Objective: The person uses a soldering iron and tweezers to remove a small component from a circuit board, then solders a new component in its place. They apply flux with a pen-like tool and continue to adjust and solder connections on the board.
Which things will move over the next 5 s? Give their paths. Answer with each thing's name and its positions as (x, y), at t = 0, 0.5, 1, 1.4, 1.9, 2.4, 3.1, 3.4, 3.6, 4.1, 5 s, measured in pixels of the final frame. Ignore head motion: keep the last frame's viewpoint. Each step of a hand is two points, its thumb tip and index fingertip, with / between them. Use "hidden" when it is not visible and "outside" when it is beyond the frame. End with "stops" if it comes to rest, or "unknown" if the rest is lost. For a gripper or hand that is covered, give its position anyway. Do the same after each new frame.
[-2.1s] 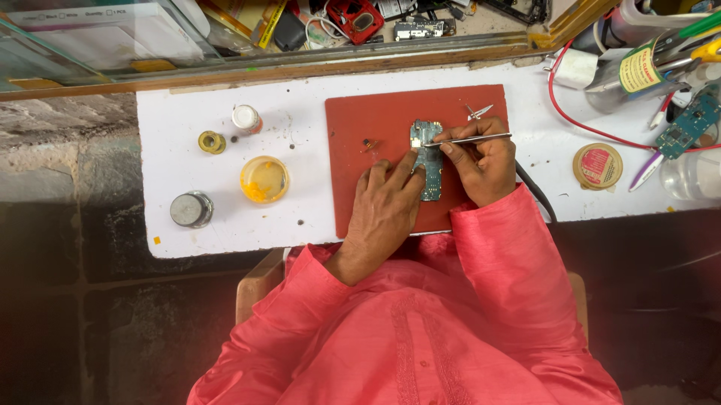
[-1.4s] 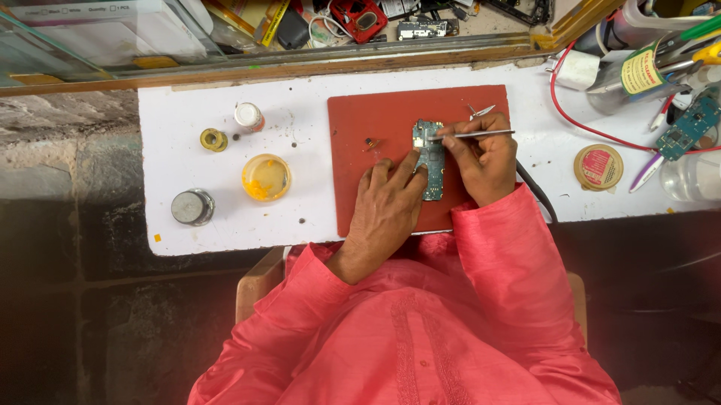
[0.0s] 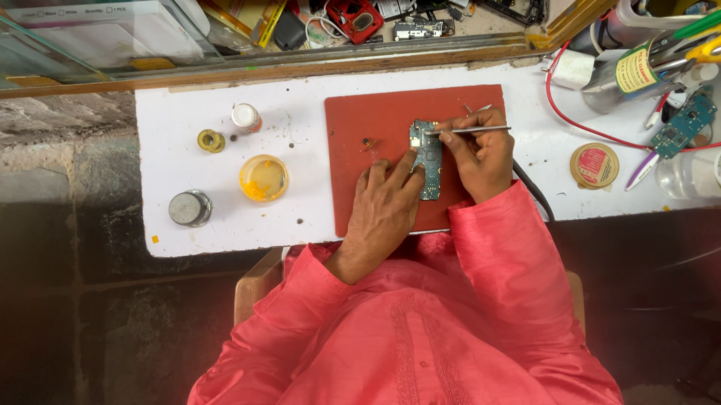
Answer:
metal tweezers: (469, 130) (471, 129) (471, 134) (471, 138) (471, 128) (472, 133) (471, 137) (471, 138) (469, 138) (470, 135) (467, 196)
right hand: (445, 132)/(465, 125) (446, 130)/(467, 123) (449, 139)/(469, 132) (448, 142)/(468, 133) (447, 130)/(468, 123) (448, 136)/(469, 128) (448, 141)/(468, 132) (447, 141)/(468, 132) (446, 141)/(467, 132) (447, 138)/(468, 129) (440, 191)/(464, 184)

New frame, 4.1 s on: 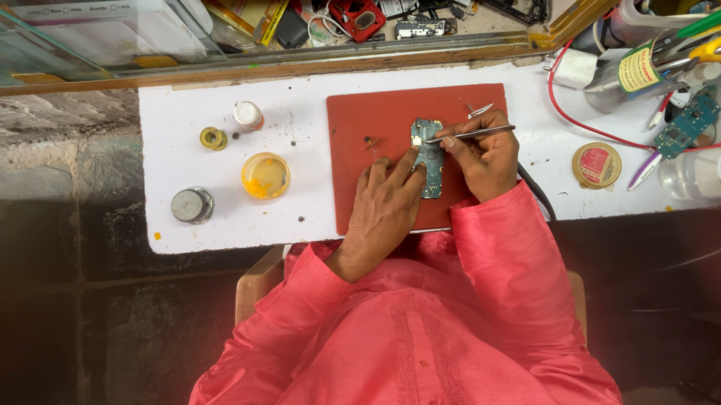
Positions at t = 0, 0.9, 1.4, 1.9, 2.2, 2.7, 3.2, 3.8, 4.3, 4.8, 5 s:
metal tweezers: (471, 134) (466, 192) (560, 143) (542, 133) (539, 138) stops
black soldering iron: (523, 173) (523, 173) (523, 173) (523, 173) (527, 170) (530, 196) (532, 209) (524, 236) (560, 213) (559, 206) (542, 205)
left hand: (414, 188)/(420, 166) (416, 178)/(408, 173) (305, 161)/(301, 180) (289, 167)/(273, 167) (330, 176)/(319, 192) (445, 214)/(443, 198) (486, 180)/(487, 186) (489, 232)/(498, 236) (364, 136)/(366, 127) (374, 144)/(373, 141) (375, 149)/(371, 135)
right hand: (448, 137)/(469, 128) (441, 190)/(465, 183) (535, 148)/(564, 129) (527, 148)/(550, 128) (518, 158)/(540, 143) (509, 188)/(501, 184) (484, 256)/(492, 254) (504, 249)/(524, 224) (523, 237)/(509, 205) (505, 220)/(498, 193) (488, 212)/(494, 194)

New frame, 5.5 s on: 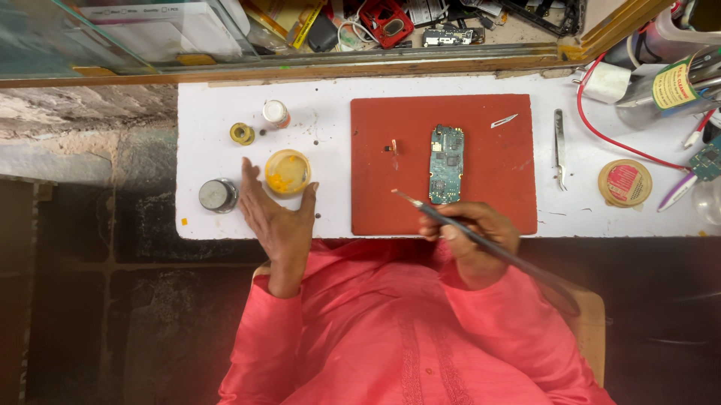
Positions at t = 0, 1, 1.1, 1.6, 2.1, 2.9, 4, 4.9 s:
black soldering iron: (457, 227) (486, 193) (500, 190) (512, 190) (521, 191) (476, 182) (496, 190) (480, 197)
small copper-coloured flex component: (391, 147) (391, 147) (391, 147) (391, 147) (409, 142) (438, 135) (457, 180) (449, 184)
left hand: (315, 188)/(242, 161) (303, 186)/(241, 155) (300, 187)/(240, 154) (366, 173)/(359, 155) (394, 149)/(390, 147) (439, 139)/(433, 123) (448, 186)/(448, 174) (441, 177)/(443, 180)
right hand: (449, 226)/(446, 211) (480, 186)/(466, 178) (501, 179)/(482, 176) (526, 174)/(505, 183) (538, 185)/(517, 172) (439, 185)/(467, 153) (464, 186)/(487, 174) (450, 193)/(470, 184)

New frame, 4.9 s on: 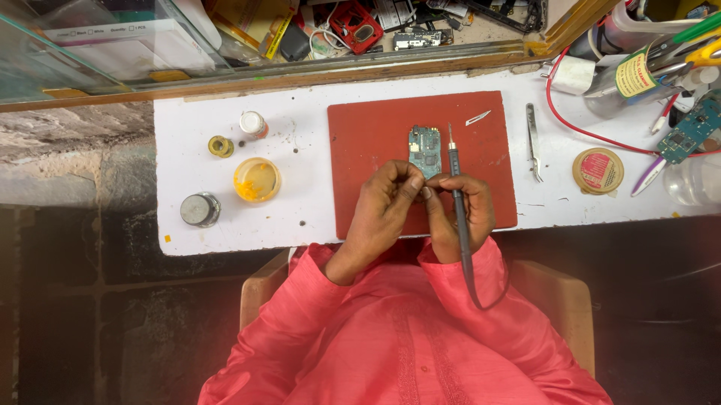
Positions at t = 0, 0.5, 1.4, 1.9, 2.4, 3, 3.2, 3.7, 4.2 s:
black soldering iron: (458, 194) (457, 197) (507, 144) stops
small copper-coloured flex component: (425, 183) (422, 185) (384, 162) (388, 162) (388, 163) (388, 164) (385, 163) stops
blue-handled brush: hidden hidden hidden hidden hidden hidden (683, 82) (466, 164) (460, 174)
left hand: (417, 178)/(420, 180) (418, 176)/(413, 179) (384, 171)/(378, 156) (385, 172)/(381, 162) (388, 166)/(384, 163) (384, 169)/(382, 166) (384, 169)/(380, 164) (428, 213)/(424, 186) (422, 205)/(425, 181)
right hand: (427, 192)/(446, 182) (430, 192)/(448, 184) (534, 192)/(515, 204) outside outside (662, 76)/(694, 75) (707, 79)/(718, 69) (481, 172)/(491, 163) (442, 172)/(445, 154)

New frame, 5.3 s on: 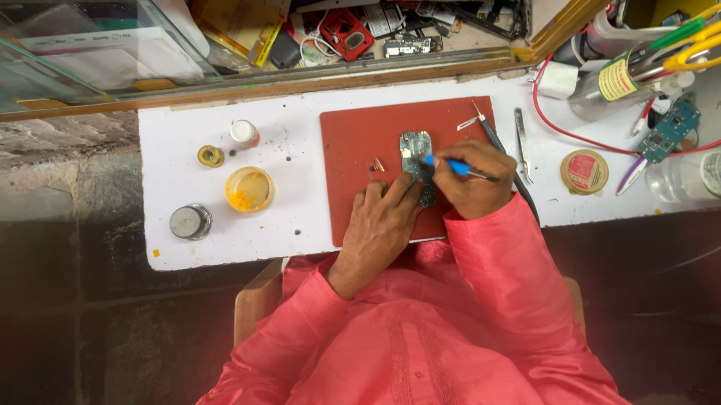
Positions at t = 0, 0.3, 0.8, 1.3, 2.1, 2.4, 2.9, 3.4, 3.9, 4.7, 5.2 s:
blue-handled brush: (456, 166) (456, 169) (452, 174) (448, 172) (461, 179) (418, 185) (411, 193) (413, 190) (416, 189) (453, 204) (454, 204)
left hand: (415, 209)/(418, 180) (415, 210)/(419, 182) (414, 207)/(418, 180) (412, 207)/(417, 182) (393, 196)/(391, 176) (370, 180)/(368, 168) (370, 177)/(371, 170) (371, 178)/(372, 170) (371, 177)/(372, 170) (373, 171)/(366, 171) (374, 169)/(366, 169)
right hand: (436, 156)/(439, 147) (436, 161)/(437, 153) (433, 161)/(434, 151) (431, 162)/(433, 150) (443, 175)/(443, 164) (404, 185)/(404, 170) (403, 192)/(398, 176) (403, 190)/(402, 172) (406, 190)/(405, 173) (439, 200)/(440, 186) (438, 201)/(439, 186)

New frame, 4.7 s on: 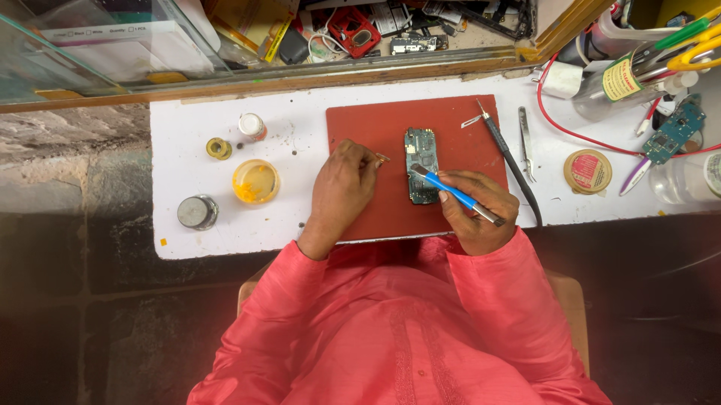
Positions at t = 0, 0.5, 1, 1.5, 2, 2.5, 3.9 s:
small copper-coloured flex component: (382, 158) (380, 162) (394, 197) (394, 197) (395, 201) hidden (374, 156)
blue-handled brush: (456, 195) (457, 195) (454, 197) (464, 198) (463, 197) (463, 198) (407, 173)
left hand: (377, 163)/(371, 163) (378, 160)/(370, 161) (375, 172)/(376, 165) (390, 196)/(400, 192) (394, 195)/(400, 191) (393, 192)/(392, 189) (363, 164)/(371, 151)
right hand: (443, 191)/(443, 176) (442, 191)/(443, 176) (440, 194)/(441, 179) (448, 192)/(450, 176) (450, 192)/(450, 177) (449, 192)/(451, 178) (397, 171)/(397, 155)

